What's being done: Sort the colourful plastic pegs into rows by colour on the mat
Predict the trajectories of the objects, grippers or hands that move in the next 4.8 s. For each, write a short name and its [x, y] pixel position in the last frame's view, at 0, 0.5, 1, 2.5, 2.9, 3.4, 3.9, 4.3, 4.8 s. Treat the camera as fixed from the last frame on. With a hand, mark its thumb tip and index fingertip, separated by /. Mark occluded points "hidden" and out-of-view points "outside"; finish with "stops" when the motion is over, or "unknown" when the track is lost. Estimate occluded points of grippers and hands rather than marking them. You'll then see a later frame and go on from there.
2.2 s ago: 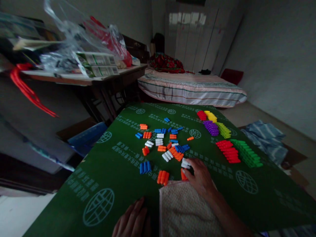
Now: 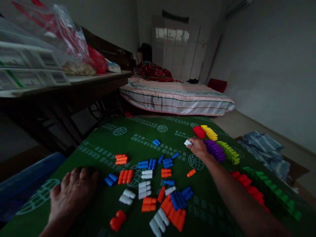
white peg block: [188, 143] [184, 135] stops
white three-peg block: [145, 190] [145, 190] [145, 190] [141, 197] [148, 178] [187, 138] [188, 138] [186, 137] [184, 135]
right hand: [188, 146]/[187, 144] [184, 138]/[185, 135] [189, 136]/[184, 132] [142, 201]/[143, 198] [153, 180]/[149, 176] [189, 141]/[186, 138] [191, 141]/[186, 138] [184, 136]/[185, 131] [184, 136]/[184, 135]

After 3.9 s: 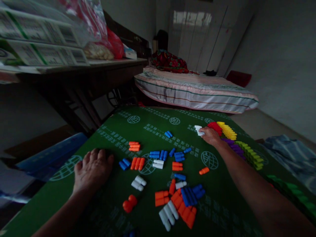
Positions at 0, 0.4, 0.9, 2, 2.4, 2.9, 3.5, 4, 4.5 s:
white two-peg block: [158, 164] [158, 164] [158, 164] [158, 164] [157, 166] [155, 166] [150, 169] [150, 171] [153, 175]
right hand: [203, 136]/[199, 132] [196, 130]/[198, 125] [196, 130]/[196, 129] [178, 190]/[176, 194] [165, 174]/[159, 173] [158, 175]/[153, 174] [153, 173]/[153, 172] [151, 175]/[153, 172] [155, 178]/[154, 176]

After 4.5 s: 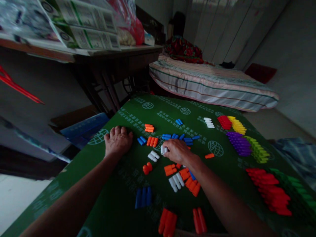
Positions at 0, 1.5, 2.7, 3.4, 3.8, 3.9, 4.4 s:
white two-peg block: [164, 150] [210, 127] stops
right hand: [165, 154]/[164, 152] [208, 129]/[214, 124] [182, 170]/[181, 173] [185, 164]/[183, 166] [182, 187]/[175, 188] [183, 186]/[176, 188] [176, 183]/[173, 179]

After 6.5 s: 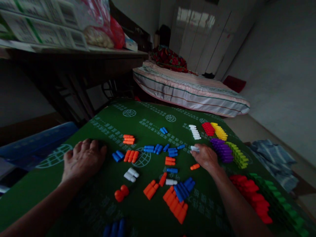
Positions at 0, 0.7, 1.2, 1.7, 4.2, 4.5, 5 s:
white three-peg block: [195, 149] [197, 139] [198, 133] [196, 128] stops

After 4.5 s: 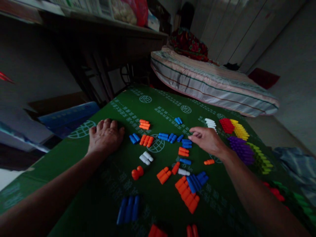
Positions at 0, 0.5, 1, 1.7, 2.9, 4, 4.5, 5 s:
white two-peg block: [146, 158] [143, 157] [211, 143] [214, 127] stops
single white peg: [184, 172] [184, 172] [184, 172] [184, 172] [184, 172] [184, 172] [184, 167] [216, 129]
right hand: [190, 137]/[188, 132] [149, 162]/[145, 159] [215, 147]/[207, 141] [213, 129]/[217, 124] [220, 121]/[221, 122] [196, 166]/[192, 163] [188, 168]/[187, 171] [216, 132]/[214, 130]

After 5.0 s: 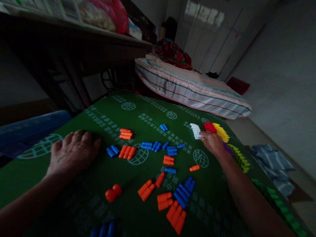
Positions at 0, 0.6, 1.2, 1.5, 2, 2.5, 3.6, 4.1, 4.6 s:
single orange peg: [195, 168] [195, 168] [195, 168] [195, 168] [190, 171] [186, 178] [168, 201] stops
left hand: [100, 139]/[92, 137] [100, 139]/[93, 137] [100, 139]/[92, 137] [100, 139]/[93, 138] [100, 141]/[93, 139] [98, 142]/[93, 137] [89, 229]/[100, 205] [95, 231]/[103, 209] [95, 233]/[102, 207]
right hand: [201, 138]/[199, 136] [199, 138]/[200, 135] [198, 136]/[201, 132] [198, 139]/[201, 136] [185, 174]/[184, 167] [185, 182]/[181, 171] [166, 200]/[160, 190] [171, 205]/[163, 196] [170, 209]/[160, 203]

